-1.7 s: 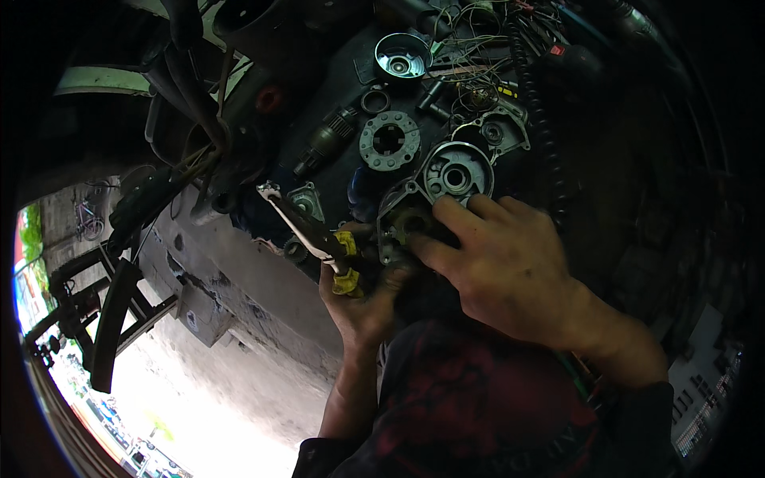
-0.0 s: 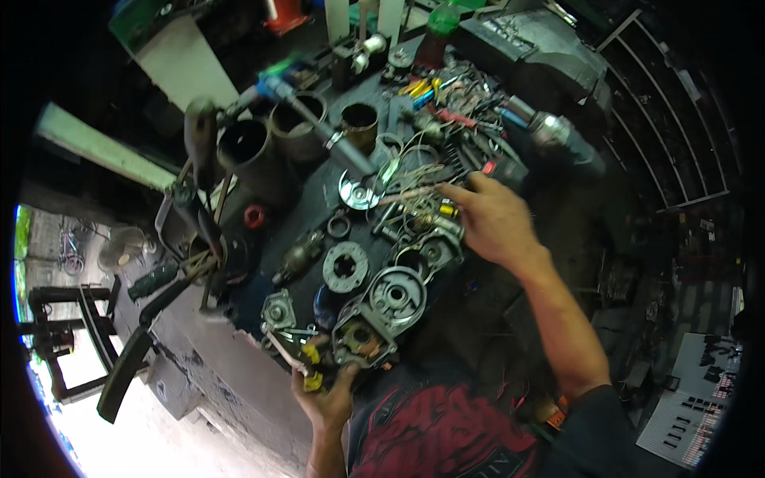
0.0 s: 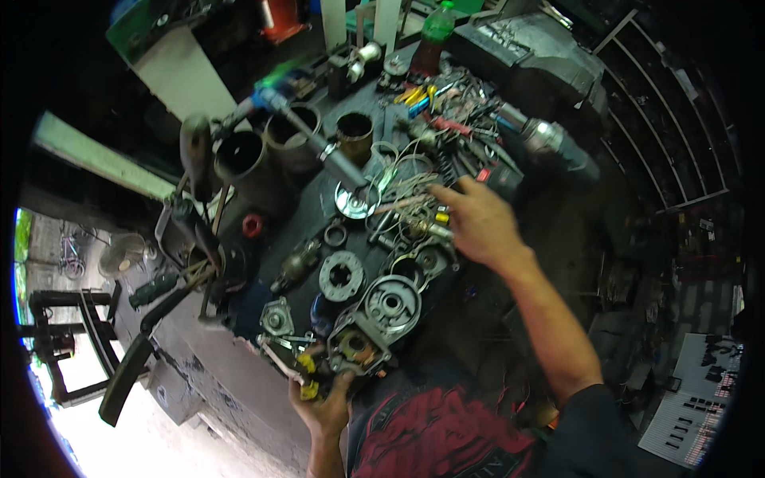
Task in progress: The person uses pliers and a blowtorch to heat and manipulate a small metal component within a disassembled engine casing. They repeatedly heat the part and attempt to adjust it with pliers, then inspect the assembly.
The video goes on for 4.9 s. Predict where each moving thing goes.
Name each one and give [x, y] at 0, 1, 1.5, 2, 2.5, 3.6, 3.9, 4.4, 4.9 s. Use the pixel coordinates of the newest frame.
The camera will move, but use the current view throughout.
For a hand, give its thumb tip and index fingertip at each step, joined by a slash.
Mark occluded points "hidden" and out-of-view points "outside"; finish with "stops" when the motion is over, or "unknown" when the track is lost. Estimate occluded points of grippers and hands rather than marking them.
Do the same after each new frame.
yellow-handled long-nose pliers: [296, 373] [321, 391] [313, 426] [455, 384] [563, 350] hidden hidden hidden [678, 277]
small metal terminal bolt: [262, 341] hidden hidden [456, 340] hidden hidden hidden hidden [682, 257]
left hand: [351, 371]/[317, 349] [368, 379]/[349, 368] [358, 416]/[347, 407] [479, 398]/[472, 384] [558, 363]/[555, 364] [627, 276]/[623, 277] [626, 272]/[622, 273] [648, 264]/[644, 266] [679, 285]/[676, 289]
right hand: [456, 216]/[436, 191] [442, 278]/[445, 242] [393, 191]/[391, 186] [463, 324]/[468, 301] [555, 412]/[553, 414] [652, 347]/[648, 352] [691, 335]/[688, 337] [704, 338]/[703, 343] [679, 312]/[677, 313]

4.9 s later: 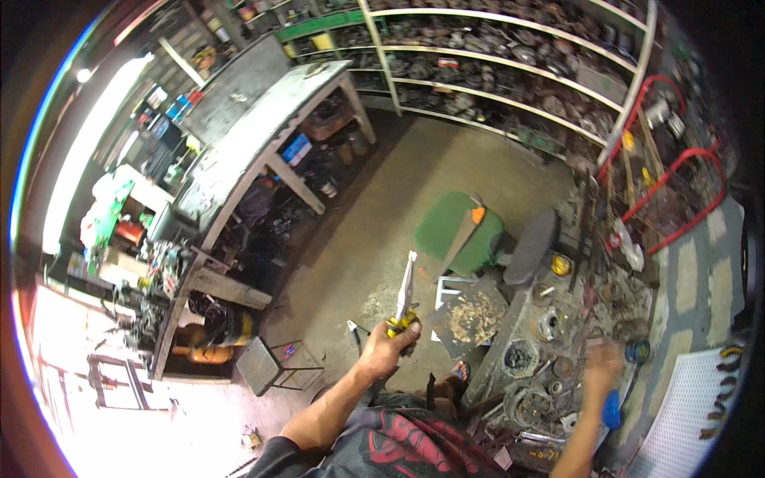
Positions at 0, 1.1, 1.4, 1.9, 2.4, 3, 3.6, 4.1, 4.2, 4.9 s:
yellow-handled long-nose pliers: [403, 308] [175, 407] [153, 396] [135, 362] [129, 339] stops
small metal terminal bolt: [412, 256] [157, 407] [138, 395] [128, 357] [126, 343] stops
left hand: [417, 326]/[415, 335] [156, 411]/[159, 402] [136, 397]/[141, 392] [123, 361]/[127, 357] [123, 338]/[127, 336] stops
right hand: [599, 356]/[601, 355] [179, 411]/[178, 409] [155, 400]/[157, 400] [134, 369]/[137, 369] [125, 343]/[127, 337] stops

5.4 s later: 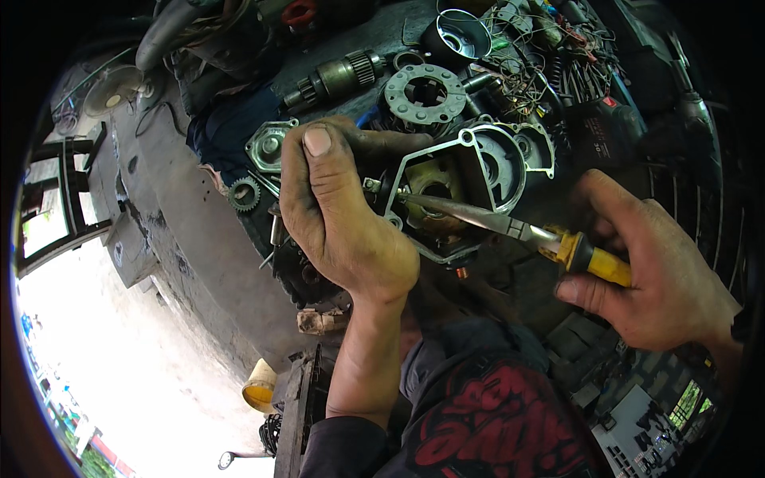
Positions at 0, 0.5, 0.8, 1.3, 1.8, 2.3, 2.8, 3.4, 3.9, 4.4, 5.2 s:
yellow-handled long-nose pliers: [538, 237] [538, 253] [537, 252] [518, 244] [517, 244] [507, 252] [508, 246] [541, 311] [531, 314] [499, 314] [282, 264]
aluminium starter motor casing: [455, 191] [457, 198] [456, 198] [450, 192] [443, 192] [428, 194] [422, 192] [467, 187] stops
small metal terminal bolt: [399, 192] [401, 201] [401, 200] [389, 194] [386, 197] [438, 193] [427, 194] [422, 224] hidden hidden hidden
left hand: [298, 128]/[362, 137] [302, 128]/[363, 139] [306, 130]/[366, 141] [296, 132]/[355, 142] [277, 144]/[334, 143] [270, 160]/[307, 149] [238, 175]/[284, 137] [332, 269]/[350, 201] [428, 321]/[466, 254] [527, 402]/[470, 265] [359, 338]/[318, 266]
right hand: [562, 282]/[575, 236] [569, 302]/[578, 273] [576, 301]/[581, 281] [575, 318]/[590, 281] [591, 285]/[610, 265] [576, 278]/[595, 254] [567, 271]/[585, 243] [555, 365]/[573, 332] [550, 356]/[569, 327] [494, 366]/[522, 325] outside

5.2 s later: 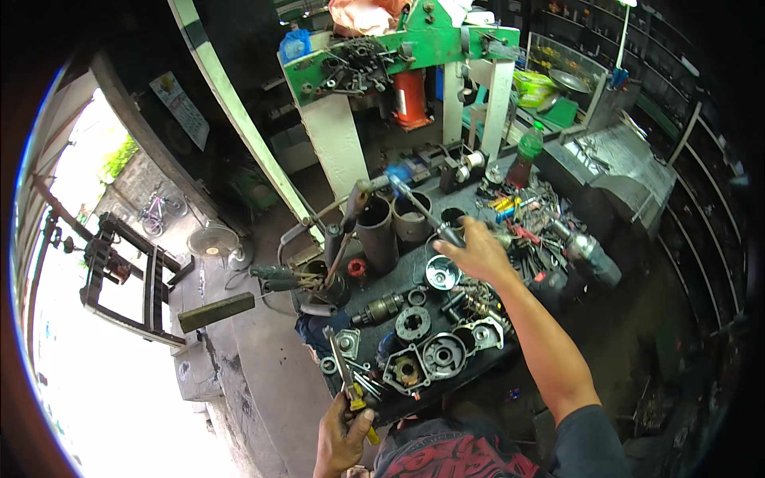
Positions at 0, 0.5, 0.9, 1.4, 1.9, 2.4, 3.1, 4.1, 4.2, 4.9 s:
yellow-handled long-nose pliers: [349, 385] [358, 390] [346, 381] [350, 390] [312, 395] [304, 171] [313, 191] stops
black-handled soldering iron: [438, 225] [469, 190] [472, 182] [473, 209] [467, 219] [488, 210] [428, 223] [445, 216] stops
left hand: [371, 409]/[363, 391] [375, 412]/[368, 394] [361, 396]/[357, 390] [362, 395]/[355, 393] [337, 399]/[329, 384] [310, 200]/[295, 195] [303, 218]/[297, 208] stops
right hand: [439, 244]/[460, 233] [473, 207]/[486, 200] [492, 197]/[502, 186] [494, 207]/[494, 202] [487, 220]/[485, 215] [496, 223]/[512, 218] [428, 239]/[439, 250] [452, 232]/[457, 233] stops

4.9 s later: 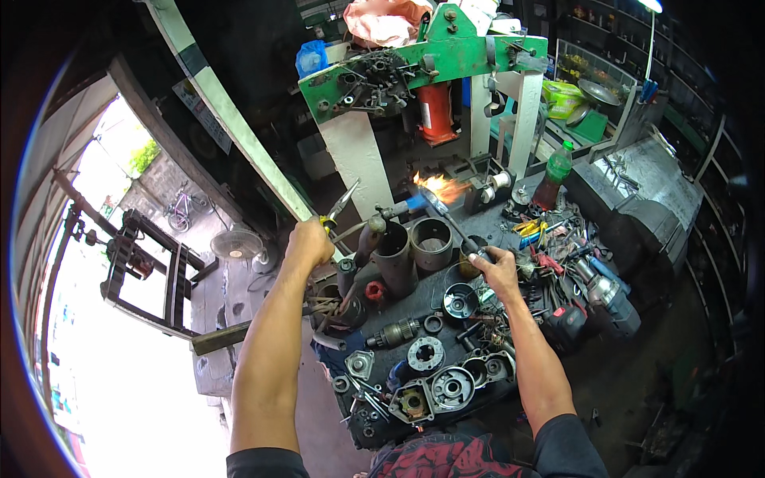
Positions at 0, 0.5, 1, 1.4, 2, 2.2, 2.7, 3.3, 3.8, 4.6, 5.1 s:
black-handled soldering iron: [464, 239] [465, 239] [467, 239] [467, 240] [467, 239] [467, 239] [464, 241] [447, 247] stops
right hand: [471, 255]/[473, 258] [472, 260]/[475, 260] [474, 259]/[478, 261] [475, 261]/[478, 261] [474, 260]/[477, 260] [475, 258]/[479, 262] [470, 252]/[468, 266] [450, 252]/[448, 269] stops

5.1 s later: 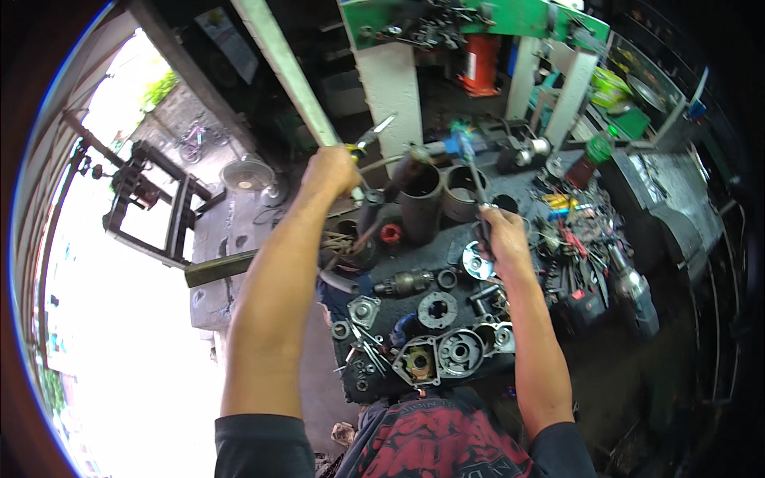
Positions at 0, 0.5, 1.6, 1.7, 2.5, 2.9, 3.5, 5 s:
yellow-handled long-nose pliers: [363, 141] [379, 144] [369, 142] [368, 142] [367, 139] [373, 139] stops
left hand: [349, 174]/[342, 165] [366, 177]/[362, 167] [355, 175]/[352, 167] [355, 175]/[352, 167] [351, 171]/[347, 164] [361, 175]/[354, 167] [366, 173]/[362, 163] [369, 178]/[364, 164]
right hand: [485, 207]/[479, 220] [500, 204]/[495, 216] [492, 208]/[486, 221] [491, 208]/[485, 221] [487, 203]/[481, 217] [489, 203]/[486, 217] [496, 202]/[490, 212] [494, 200]/[490, 209]

